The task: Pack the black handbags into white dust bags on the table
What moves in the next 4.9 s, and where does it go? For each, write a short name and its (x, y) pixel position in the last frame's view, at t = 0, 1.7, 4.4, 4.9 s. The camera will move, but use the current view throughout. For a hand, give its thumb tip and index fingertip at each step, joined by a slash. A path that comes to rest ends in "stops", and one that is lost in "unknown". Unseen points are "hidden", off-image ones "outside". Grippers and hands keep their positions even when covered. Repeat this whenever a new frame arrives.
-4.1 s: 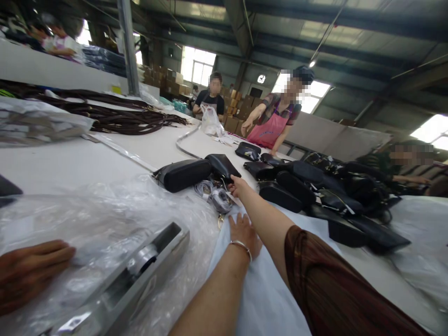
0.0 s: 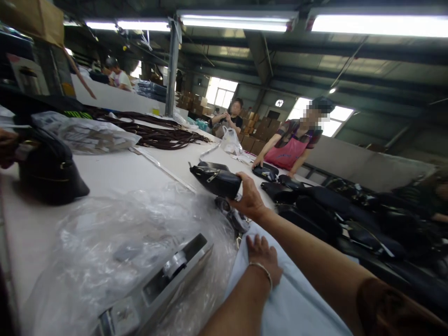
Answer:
black handbag with gold clasp: hidden (382, 265) (387, 280) (372, 309)
left hand: (287, 272)/(275, 247) (280, 260)/(273, 243) (276, 239)/(274, 234) (282, 220)/(306, 256)
right hand: (229, 200)/(234, 175) (436, 290)/(439, 299) (347, 264)/(323, 270) unknown

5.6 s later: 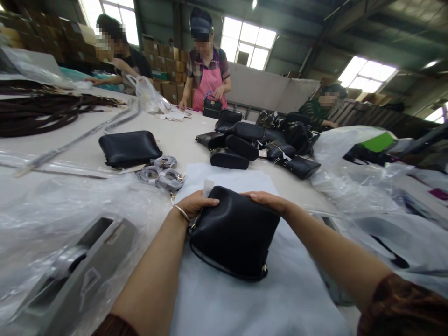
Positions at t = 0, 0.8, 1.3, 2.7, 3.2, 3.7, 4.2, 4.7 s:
black handbag with gold clasp: (234, 232) (238, 211) (236, 211) (245, 189) (250, 185) (246, 187) (246, 187) (251, 187)
left hand: (220, 204)/(224, 198) (220, 197)/(217, 191) (219, 196)/(206, 183) (227, 194)/(236, 181) (246, 202)/(251, 183) (244, 202)/(249, 185) (242, 200)/(249, 182) (246, 198)/(248, 184)

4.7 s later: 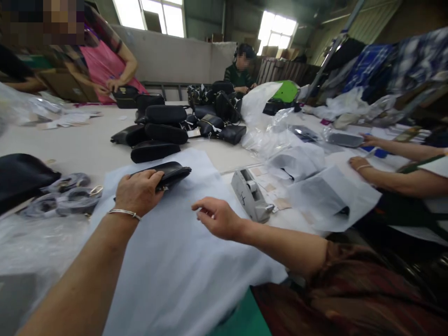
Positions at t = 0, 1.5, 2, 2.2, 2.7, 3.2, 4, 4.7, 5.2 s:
black handbag with gold clasp: (160, 176) hidden (161, 174) (157, 174) (155, 175) (154, 179) (158, 180) (156, 181) (160, 190)
small white paper piece: hidden hidden hidden hidden (271, 112) (180, 210) (170, 196) (170, 194) (179, 210)
right hand: (198, 213)/(190, 208) (270, 142)/(270, 139) unknown

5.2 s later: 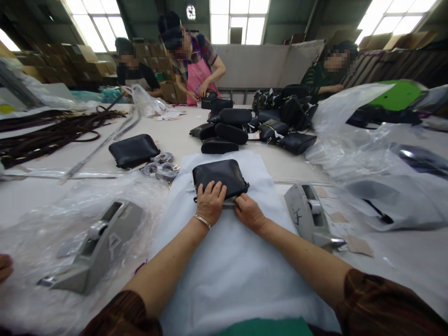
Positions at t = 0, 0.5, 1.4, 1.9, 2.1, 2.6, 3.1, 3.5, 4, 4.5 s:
black handbag with gold clasp: (220, 179) (218, 182) (220, 191) (217, 192) stops
left hand: (221, 200)/(228, 188) (219, 203)/(227, 191) (216, 214)/(224, 200) (220, 213)/(226, 203) (220, 217)/(224, 207) (199, 182)/(188, 173) (169, 199)/(153, 189) (163, 201)/(149, 193) (221, 187)/(223, 176) (223, 192)/(223, 179)

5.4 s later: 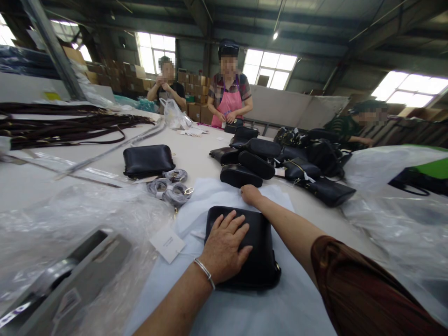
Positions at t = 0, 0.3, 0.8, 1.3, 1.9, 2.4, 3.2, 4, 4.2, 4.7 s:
right hand: (242, 193)/(242, 194) (244, 194)/(243, 194) (244, 187)/(243, 187) (244, 191)/(242, 192) (241, 192)/(242, 192) (239, 190)/(237, 187) (240, 190)/(242, 193) (244, 185)/(246, 188) (243, 186)/(244, 189) (248, 183)/(248, 184)

